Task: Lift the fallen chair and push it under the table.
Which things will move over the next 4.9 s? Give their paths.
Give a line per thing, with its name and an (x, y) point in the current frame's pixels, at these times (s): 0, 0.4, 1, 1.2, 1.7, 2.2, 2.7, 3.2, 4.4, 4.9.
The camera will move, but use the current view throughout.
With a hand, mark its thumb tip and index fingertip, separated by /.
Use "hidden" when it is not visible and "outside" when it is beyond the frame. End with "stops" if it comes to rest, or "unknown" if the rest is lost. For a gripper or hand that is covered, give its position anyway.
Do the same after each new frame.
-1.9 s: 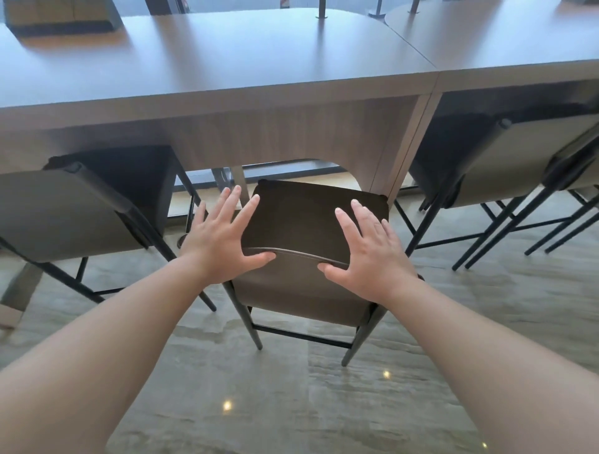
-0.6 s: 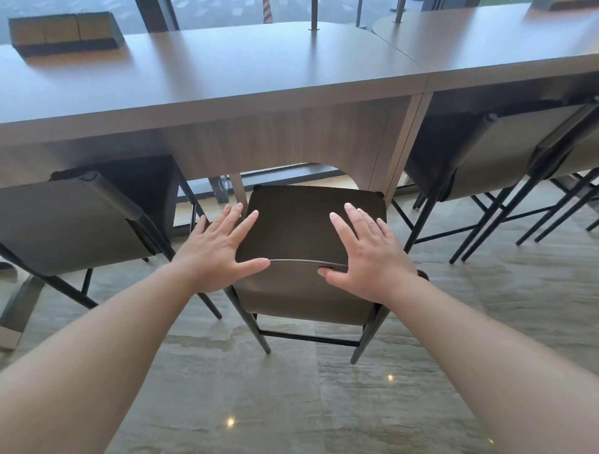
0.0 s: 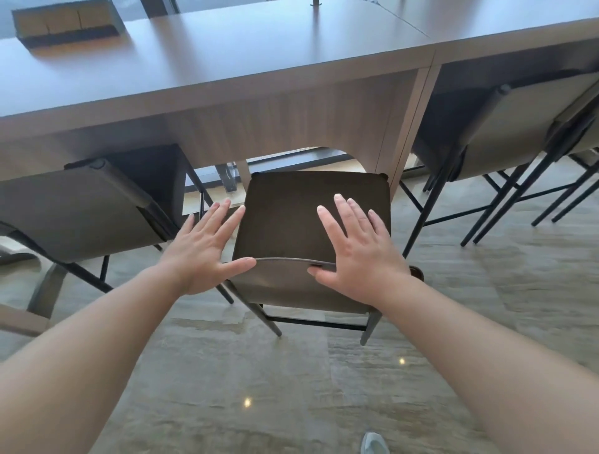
brown leather bar chair with black legs: (314, 255) (290, 288) (254, 301) (243, 297) (259, 259) (274, 214) (277, 199) (289, 197) (279, 173) (260, 152)
left hand: (253, 256)/(241, 205) (224, 297)/(212, 239) (186, 347)/(171, 278) (193, 335)/(169, 272) (216, 280)/(189, 228) (233, 224)/(202, 186) (240, 207)/(208, 173) (263, 196)/(227, 160) (249, 162)/(217, 116) (234, 138)/(204, 88)
right hand: (310, 265)/(322, 206) (285, 305)/(298, 239) (248, 340)/(251, 274) (251, 323)/(253, 252) (270, 262)/(268, 202) (281, 208)/(274, 155) (287, 194)/(279, 142) (310, 194)/(308, 142) (292, 161)/(298, 111) (273, 134)/(282, 85)

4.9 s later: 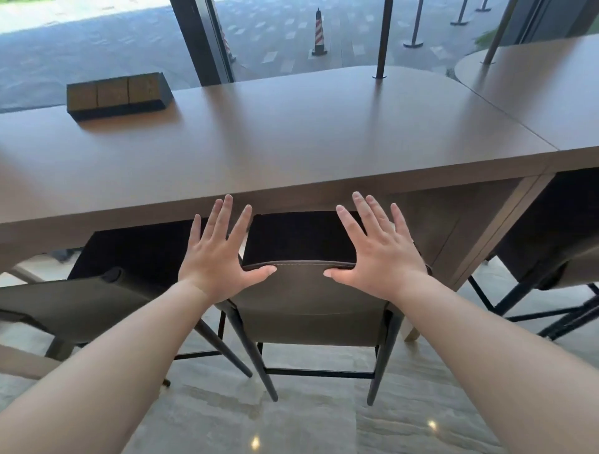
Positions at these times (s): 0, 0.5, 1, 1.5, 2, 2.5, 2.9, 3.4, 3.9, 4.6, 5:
brown leather bar chair with black legs: (307, 290) (299, 279) (298, 277) (308, 276) (318, 275) (320, 276) (320, 280) (324, 282) stops
left hand: (275, 265)/(245, 203) (264, 243)/(240, 184) (256, 237)/(241, 184) (272, 238)/(251, 187) (294, 237)/(268, 187) (296, 242)/(273, 192) (298, 255)/(275, 204) (301, 265)/(278, 217) (303, 265)/(277, 217) (276, 317)/(233, 251) outside
right hand: (325, 268)/(343, 203) (311, 250)/(333, 190) (306, 246)/(321, 189) (324, 242)/(333, 185) (346, 237)/(352, 183) (347, 242)/(355, 188) (351, 252)/(358, 200) (355, 265)/(362, 211) (354, 266)/(362, 213) (326, 313)/(333, 234) (177, 442)/(195, 329)

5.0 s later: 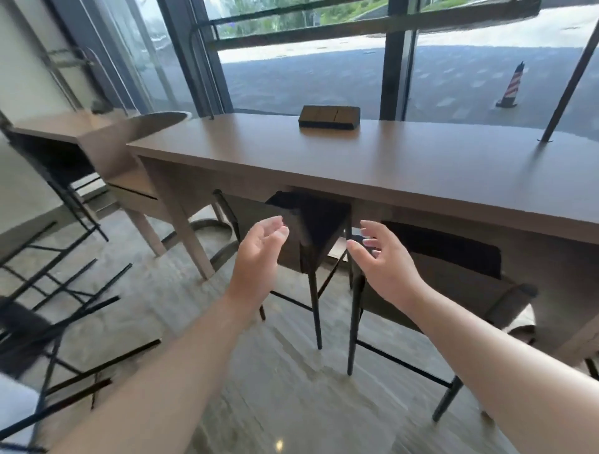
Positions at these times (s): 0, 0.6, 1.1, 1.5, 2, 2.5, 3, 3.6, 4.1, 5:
left hand: (284, 231)/(287, 218) outside outside unknown
right hand: (347, 241)/(359, 219) (73, 340)/(86, 324) outside outside outside outside outside outside outside outside

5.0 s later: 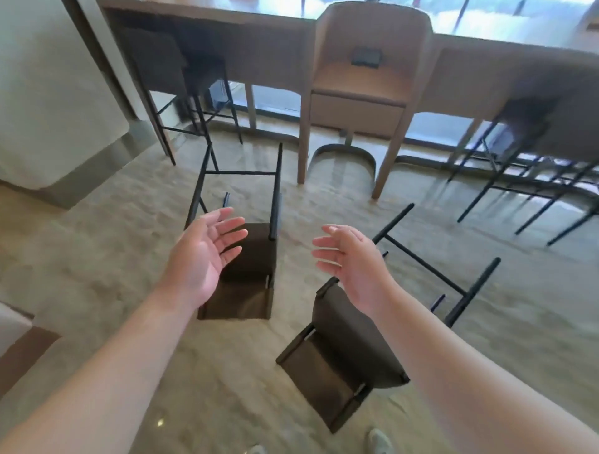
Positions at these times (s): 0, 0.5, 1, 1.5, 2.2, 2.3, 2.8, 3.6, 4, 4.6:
brown leather bar chair with black legs: (356, 337) (356, 337) (356, 337) (356, 337) (353, 347) (353, 346) (352, 348) (354, 346) (372, 335) (420, 288)
left hand: (214, 216)/(232, 209) (258, 223)/(273, 219) (310, 285)/(313, 281) (307, 348)/(309, 346) (301, 397)/(313, 379) (302, 392)/(315, 376) (300, 387)/(316, 374) (301, 382)/(321, 376) (318, 368)/(340, 359) (366, 305)/(389, 290)
right hand: (330, 230)/(321, 230) (358, 250)/(350, 246) (345, 293)/(343, 290) (321, 352)/(320, 349) (316, 405)/(323, 383) (315, 405)/(323, 382) (312, 408)/(323, 383) (320, 409)/(323, 382) (344, 398)/(343, 369) (414, 343)/(402, 314)

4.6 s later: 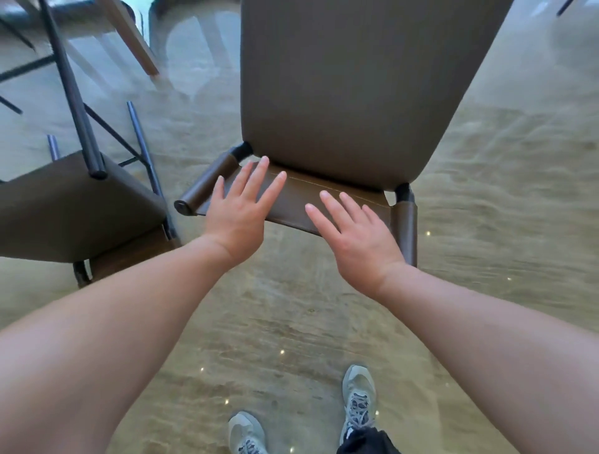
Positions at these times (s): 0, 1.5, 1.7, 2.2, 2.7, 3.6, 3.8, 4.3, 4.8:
brown leather bar chair with black legs: (337, 140) outside outside outside outside outside outside outside outside
left hand: (252, 212)/(277, 167) outside outside outside outside outside outside outside outside
right hand: (347, 240)/(312, 200) outside outside outside outside outside outside outside outside

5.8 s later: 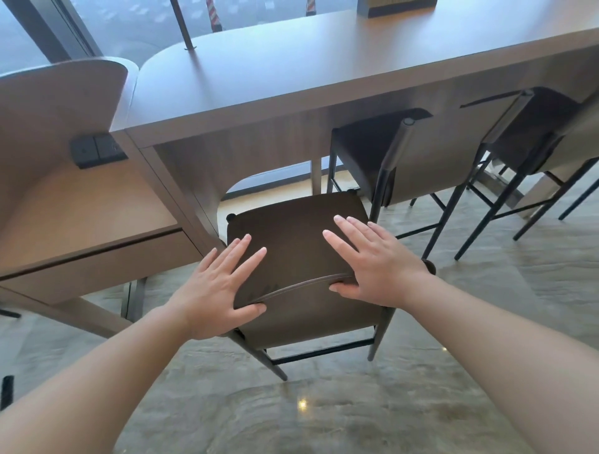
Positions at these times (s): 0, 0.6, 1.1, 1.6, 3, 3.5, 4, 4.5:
brown leather bar chair with black legs: (304, 279) (319, 270) (333, 265) (345, 260) (330, 233) (314, 229) (300, 226) (287, 216)
left hand: (266, 303)/(264, 246) (277, 291)/(273, 237) (288, 286)/(280, 235) (300, 280)/(279, 243) (300, 233)/(268, 206) (288, 235)/(279, 187) (271, 240)/(260, 194) (263, 230)/(249, 187)
right hand: (330, 284)/(328, 230) (342, 274)/(337, 224) (349, 269)/(344, 221) (357, 259)/(355, 204) (350, 229)/(350, 182) (341, 229)/(340, 188) (322, 226)/(319, 182) (310, 209)/(303, 167)

